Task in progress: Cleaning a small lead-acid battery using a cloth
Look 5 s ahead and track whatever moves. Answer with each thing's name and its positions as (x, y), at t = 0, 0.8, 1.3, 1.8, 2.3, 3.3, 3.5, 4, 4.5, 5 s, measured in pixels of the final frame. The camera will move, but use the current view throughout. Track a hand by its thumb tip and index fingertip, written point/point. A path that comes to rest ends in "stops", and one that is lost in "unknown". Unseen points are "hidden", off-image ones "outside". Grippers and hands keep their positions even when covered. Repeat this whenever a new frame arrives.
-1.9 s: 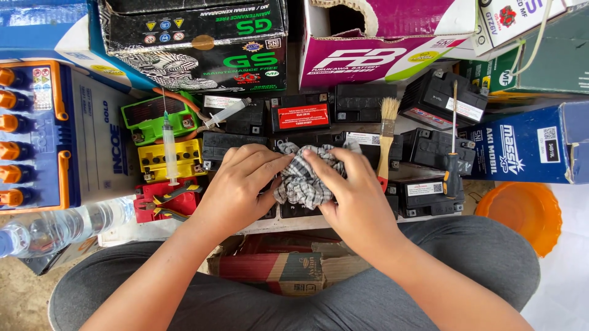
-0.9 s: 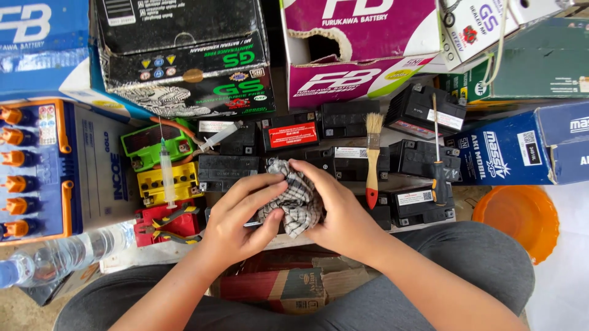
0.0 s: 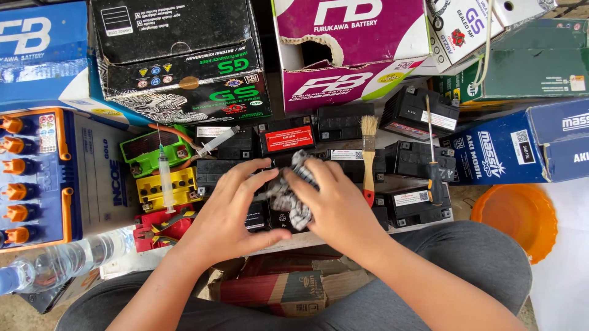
grey checkered cloth: (293, 191) (290, 203) (281, 215) (286, 223) (277, 222) (298, 177) (282, 215) (282, 189) (303, 175) (286, 195)
left hand: (290, 229)/(276, 170) (283, 245)/(264, 157) (277, 241)/(265, 156) (281, 244)/(267, 154) (277, 239)/(266, 154) (282, 244)/(267, 155) (277, 239)/(266, 155) (282, 246)/(266, 156) (282, 245)/(263, 157) (282, 245)/(261, 156)
right hand: (306, 208)/(286, 177) (316, 220)/(282, 199) (295, 221)/(268, 207) (316, 230)/(284, 215) (303, 228)/(273, 213) (319, 191)/(297, 166) (306, 219)/(278, 209) (300, 191)/(283, 182) (323, 191)/(305, 158) (294, 217)/(267, 192)

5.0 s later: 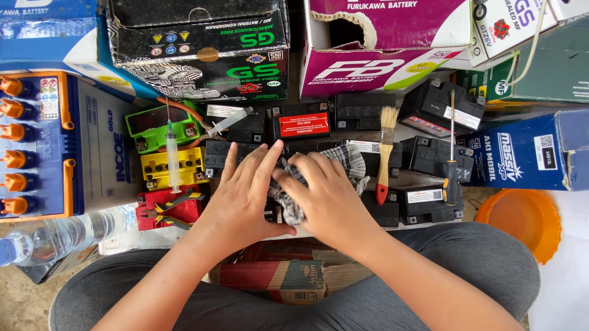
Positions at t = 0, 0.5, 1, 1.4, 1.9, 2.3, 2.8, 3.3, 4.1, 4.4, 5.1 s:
grey checkered cloth: (299, 184) (297, 208) (299, 214) (303, 173) (317, 190) (301, 219) (300, 182) (316, 170) (323, 212) (316, 173) (313, 195)
right hand: (306, 208)/(280, 179) (319, 216)/(284, 202) (327, 220)/(293, 202) (328, 186)/(305, 158) (339, 204)/(319, 178) (318, 226)/(290, 215) (307, 201)/(297, 167) (337, 185)/(317, 151) (351, 216)/(315, 206) (337, 188)/(315, 155) (338, 204)/(306, 186)

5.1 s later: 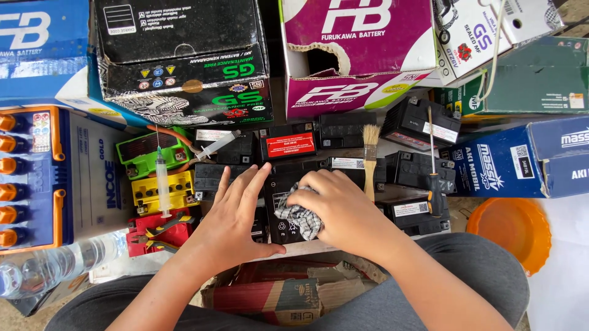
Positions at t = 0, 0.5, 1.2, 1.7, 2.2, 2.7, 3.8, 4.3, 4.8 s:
grey checkered cloth: (300, 213) (303, 214) (293, 198) (295, 202) (289, 215) (293, 213) (296, 184) (312, 189) (308, 185)
right hand: (325, 221)/(293, 204) (323, 224)/(297, 203) (301, 222)/(288, 189) (300, 219)/(284, 194) (295, 230)/(273, 215) (276, 250)/(281, 212) (315, 201)/(296, 170) (332, 206)/(308, 177) (320, 200)/(309, 167)

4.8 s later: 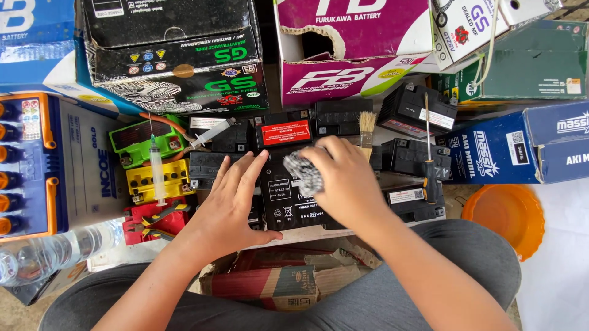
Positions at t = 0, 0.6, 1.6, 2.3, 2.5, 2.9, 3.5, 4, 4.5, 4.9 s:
grey checkered cloth: (304, 173) (306, 170) (297, 172) (315, 175) (315, 201) (323, 169) (351, 191) (377, 141) (357, 149) (341, 217)
small black Yuasa battery: (295, 188) (296, 188) (295, 189) (295, 189) (297, 188) (297, 187) (300, 188) (302, 189) (322, 190) (311, 196)
left hand: (280, 239)/(264, 154) (280, 238)/(264, 153) (279, 236)/(264, 154) (281, 238)/(267, 155) (281, 237)/(267, 154) (295, 237)/(278, 153) (326, 231)/(328, 144) (326, 229)/(326, 146) (325, 239)/(308, 145) (306, 247)/(284, 146)
right hand: (315, 187)/(304, 154) (318, 182)/(306, 152) (319, 183)/(295, 157) (335, 190)/(309, 163) (342, 206)/(309, 195) (337, 182)/(318, 157) (365, 198)/(341, 180) (365, 142)/(375, 120) (346, 154)/(353, 131) (354, 228)/(323, 210)

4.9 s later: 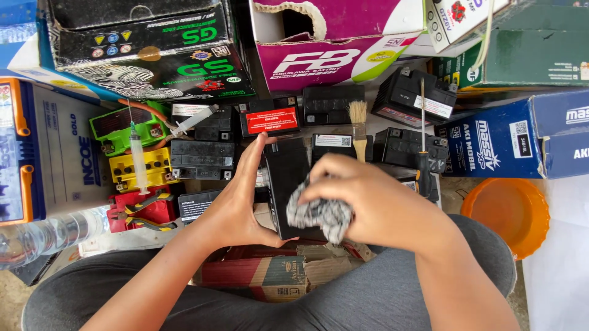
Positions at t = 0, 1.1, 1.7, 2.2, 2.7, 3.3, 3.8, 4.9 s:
grey checkered cloth: (319, 211) (260, 212) (261, 208) (263, 167) (295, 244) (280, 148) (267, 165) (276, 248)
small black Yuasa battery: (292, 188) (274, 183) (275, 184) (280, 189) stops
left hand: (286, 240)/(261, 136) (280, 246)/(238, 136) (279, 246)/(242, 141) (277, 243)/(250, 145) (282, 241)/(247, 138) (278, 240)/(250, 138) (280, 242)/(253, 143) (278, 240)/(255, 140)
right hand: (333, 224)/(301, 203) (274, 229)/(251, 201) (286, 223)/(252, 193) (272, 176)/(258, 145) (325, 251)/(286, 243) (284, 153)/(280, 123) (278, 176)/(262, 148) (297, 260)/(264, 241)

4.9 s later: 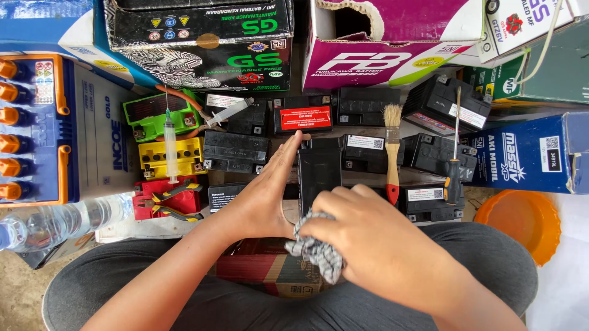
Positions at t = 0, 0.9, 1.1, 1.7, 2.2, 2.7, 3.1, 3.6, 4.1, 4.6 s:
grey checkered cloth: (316, 246) (336, 178) (332, 191) (316, 170) (338, 177) (344, 228) (335, 226) (320, 183) (313, 171) (311, 237)
left hand: (313, 239)/(298, 137) (304, 237)/(296, 136) (307, 242)/(295, 135) (308, 243)/(295, 137) (306, 238)/(296, 137) (307, 241)/(296, 136) (309, 241)/(296, 136) (306, 240)/(296, 138) (306, 239)/(298, 140) (310, 227)/(298, 137)
right hand: (335, 260)/(305, 239) (353, 196)/(327, 159) (352, 210)/(323, 174) (327, 185)/(314, 149) (353, 196)/(329, 158) (377, 234)/(324, 215) (356, 243)/(320, 211) (334, 204)/(316, 163) (317, 189)/(309, 150) (339, 253)/(299, 225)

